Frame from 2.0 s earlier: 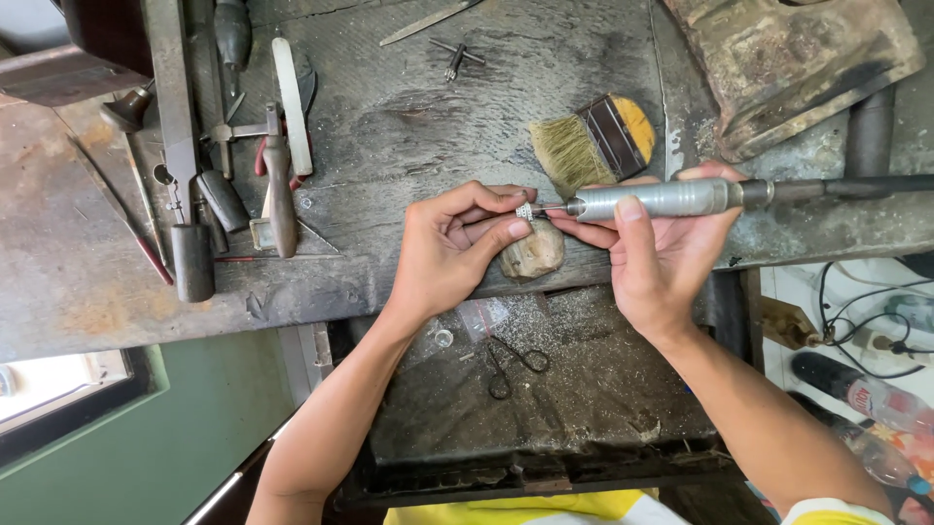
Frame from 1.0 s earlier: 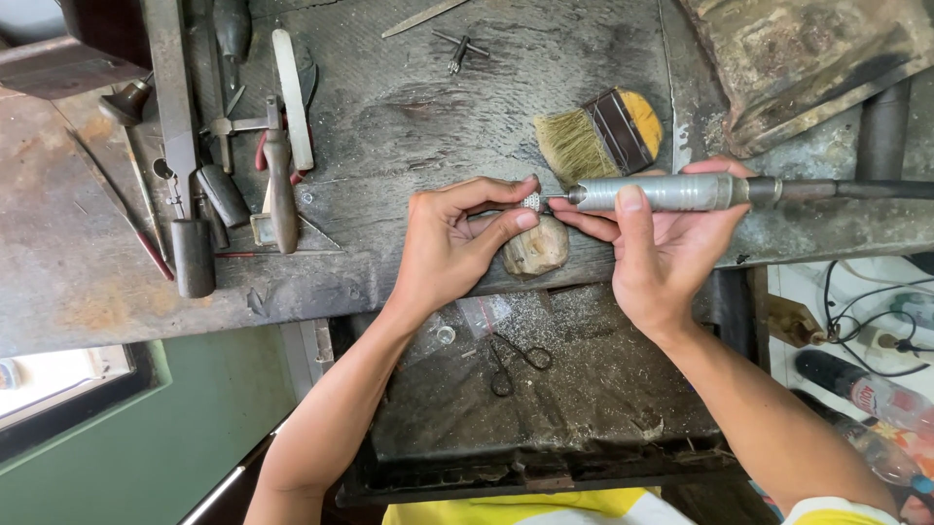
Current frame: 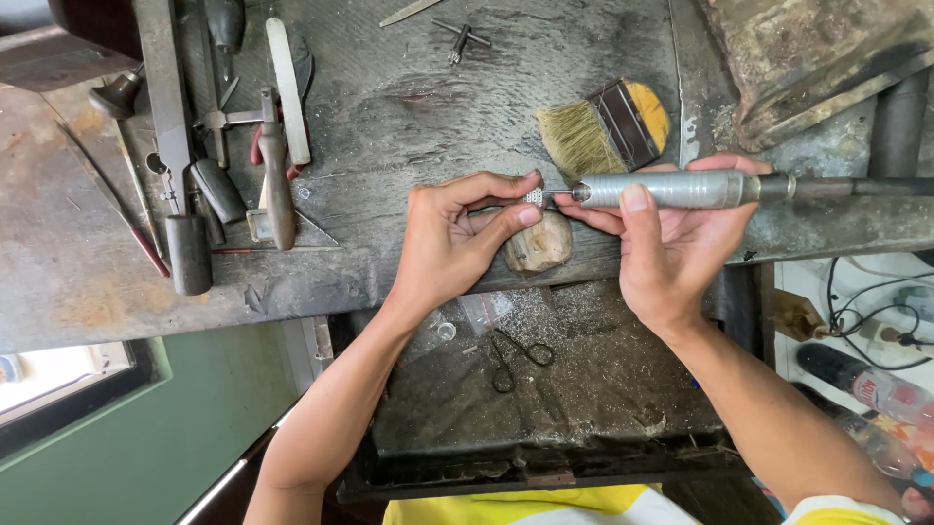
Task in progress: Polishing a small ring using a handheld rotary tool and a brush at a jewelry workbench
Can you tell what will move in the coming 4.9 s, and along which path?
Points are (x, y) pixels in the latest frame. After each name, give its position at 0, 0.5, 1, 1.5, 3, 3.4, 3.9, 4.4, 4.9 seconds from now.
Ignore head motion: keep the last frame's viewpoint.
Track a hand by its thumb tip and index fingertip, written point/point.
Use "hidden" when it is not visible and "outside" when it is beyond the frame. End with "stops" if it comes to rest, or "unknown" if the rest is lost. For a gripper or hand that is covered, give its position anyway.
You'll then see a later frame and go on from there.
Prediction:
left hand: (537, 212)/(537, 190) (538, 213)/(535, 190) (536, 214)/(536, 191) (534, 219)/(529, 190) (531, 224)/(517, 191) (532, 212)/(530, 183) stops
right hand: (633, 190)/(694, 170) (632, 192)/(693, 168) (631, 187)/(687, 165) (648, 196)/(709, 159) (640, 202)/(699, 167) (631, 201)/(692, 173) (635, 193)/(690, 165) stops

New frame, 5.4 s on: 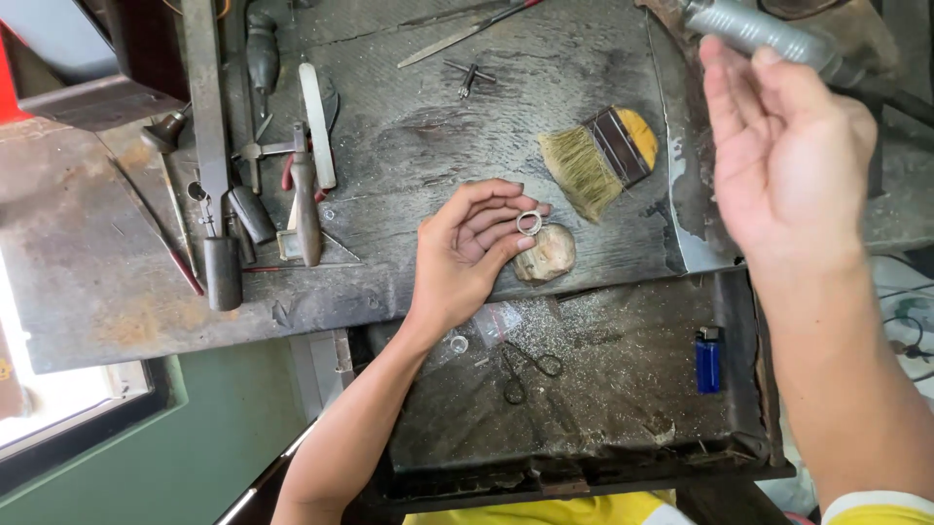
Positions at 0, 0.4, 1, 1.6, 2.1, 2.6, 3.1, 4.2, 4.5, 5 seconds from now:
small silver ring: (530, 223) (498, 256) (513, 328) (510, 315) (501, 309) (489, 299) (484, 297) (481, 295) (487, 296) (502, 302)
silver rotary tool handpiece: (766, 36) (733, 40) stops
wide brush with yellow grip: (600, 157) (600, 157) (612, 197) (597, 300) (580, 296) (575, 280) (572, 300) (659, 214) (609, 139) (609, 139)
left hand: (532, 238)/(516, 195) (517, 273)/(486, 230) (537, 343)/(506, 302) (515, 327)/(497, 288) (506, 315)/(494, 287) (496, 307)/(474, 279) (492, 303)/(473, 274) (488, 302)/(470, 284) (497, 305)/(476, 286) (507, 319)/(492, 294)
right hand: (760, 61)/(752, 45) (622, 149)/(677, 78) (596, 214)/(657, 165) (623, 324)/(648, 293) (619, 320)/(632, 297) (611, 304)/(623, 291) (606, 319)/(615, 311) (676, 221)/(739, 192) (663, 197)/(695, 166) (693, 497)/outside

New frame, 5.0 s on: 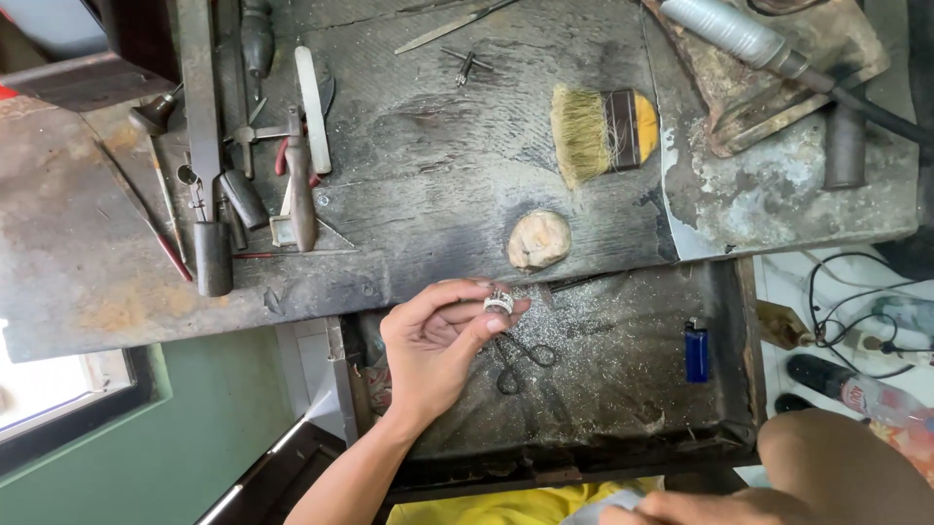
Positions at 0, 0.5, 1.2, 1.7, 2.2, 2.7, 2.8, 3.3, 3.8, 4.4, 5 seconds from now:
small silver ring: (499, 303) (503, 310) (503, 312) (501, 311) (498, 298) (505, 216) (525, 204) (533, 195) (530, 199) stops
silver rotary tool handpiece: (733, 31) (733, 31) (733, 31) (733, 31) (729, 30) (733, 167) (727, 185) (727, 217) (655, 182) (661, 190) (656, 194)
left hand: (505, 321)/(489, 295) (504, 326)/(488, 288) (506, 326)/(489, 292) (507, 318)/(488, 296) (508, 316)/(495, 289) (517, 238)/(507, 197) (531, 221)/(528, 188) (542, 215)/(533, 181) (536, 217)/(532, 187) (537, 218)/(529, 201) (535, 221)/(526, 196)
right hand: (693, 496)/outside (748, 459)/(741, 467) (740, 418)/(740, 421) (712, 285)/(721, 299) (730, 75)/(767, 32) (743, 149)/(814, 144) (733, 172)/(826, 163) (689, 237)/(730, 182) (610, 204)/(658, 162) (615, 205)/(655, 175) (617, 199)/(659, 173)

